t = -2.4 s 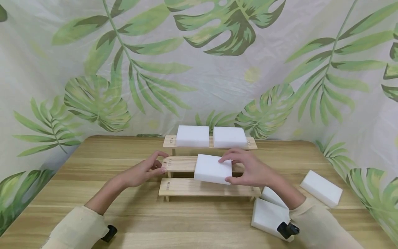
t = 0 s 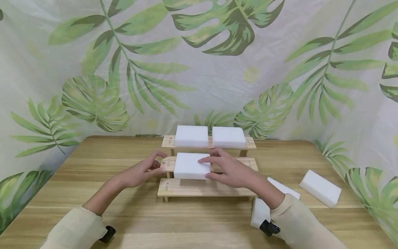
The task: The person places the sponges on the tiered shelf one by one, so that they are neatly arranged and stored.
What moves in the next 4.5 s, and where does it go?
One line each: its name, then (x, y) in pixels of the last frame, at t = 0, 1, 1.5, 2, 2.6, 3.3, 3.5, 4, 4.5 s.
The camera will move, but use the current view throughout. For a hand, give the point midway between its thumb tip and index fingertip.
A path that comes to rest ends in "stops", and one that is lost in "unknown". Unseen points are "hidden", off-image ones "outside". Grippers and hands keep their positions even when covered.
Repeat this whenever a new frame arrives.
right hand: (195, 168) (195, 167) (194, 164) (194, 162) (193, 160) (193, 160) (193, 159) (195, 162) (212, 164)

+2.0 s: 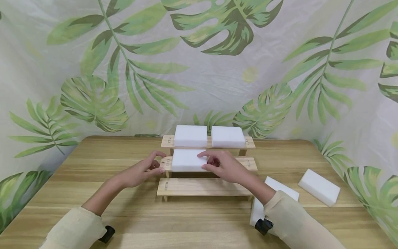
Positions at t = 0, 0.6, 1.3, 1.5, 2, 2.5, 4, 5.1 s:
white rectangular sponge: (280, 190) (280, 190) (280, 190) (280, 190) (280, 190) (280, 190) (280, 195) (281, 180)
right hand: (193, 161) (192, 160) (192, 159) (192, 159) (194, 161) (211, 164) (267, 184) (272, 179)

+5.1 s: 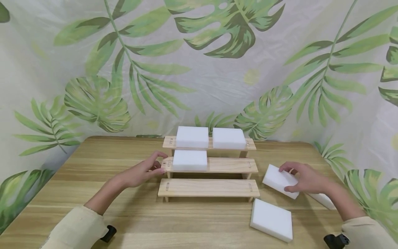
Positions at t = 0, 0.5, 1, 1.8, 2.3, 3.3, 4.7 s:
white rectangular sponge: (281, 181) (284, 174) (277, 173) (255, 168) (244, 167) (231, 168) (230, 165)
right hand: (272, 181) (276, 173) (269, 173) (250, 169) (238, 168) (228, 169) (230, 167)

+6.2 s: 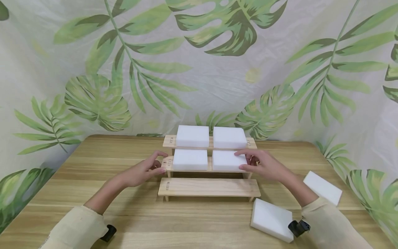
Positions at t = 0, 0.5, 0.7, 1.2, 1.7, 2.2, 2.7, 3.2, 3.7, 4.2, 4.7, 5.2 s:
white rectangular sponge: (272, 220) (272, 220) (272, 220) (272, 220) (272, 220) (272, 220) (277, 203) (277, 188) (277, 187) (284, 181) (286, 184) (277, 191)
right hand: (230, 161) (230, 161) (229, 161) (236, 163) (259, 182) (266, 209) (271, 194) (270, 185) (271, 187) (278, 180) (280, 181) (273, 189)

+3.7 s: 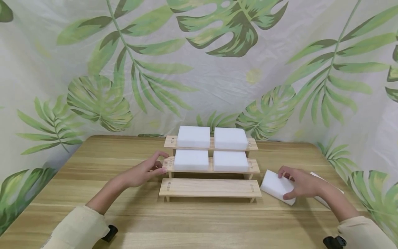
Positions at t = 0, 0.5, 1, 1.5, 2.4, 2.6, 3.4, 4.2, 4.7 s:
white rectangular sponge: (278, 187) (285, 181) (287, 185) (278, 192) (256, 192) (252, 192) (232, 192) (223, 195) (216, 197)
right hand: (272, 188) (279, 180) (281, 182) (274, 190) (251, 190) (247, 190) (229, 191) (220, 194) (216, 195)

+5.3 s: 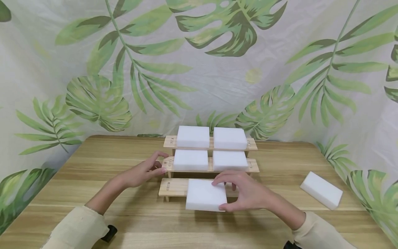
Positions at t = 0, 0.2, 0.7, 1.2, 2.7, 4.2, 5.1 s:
white rectangular sponge: (206, 195) (202, 195) (195, 194) (195, 195) (188, 184) stops
right hand: (208, 195) (204, 196) (197, 196) (198, 198) (192, 185) (193, 185) (238, 174)

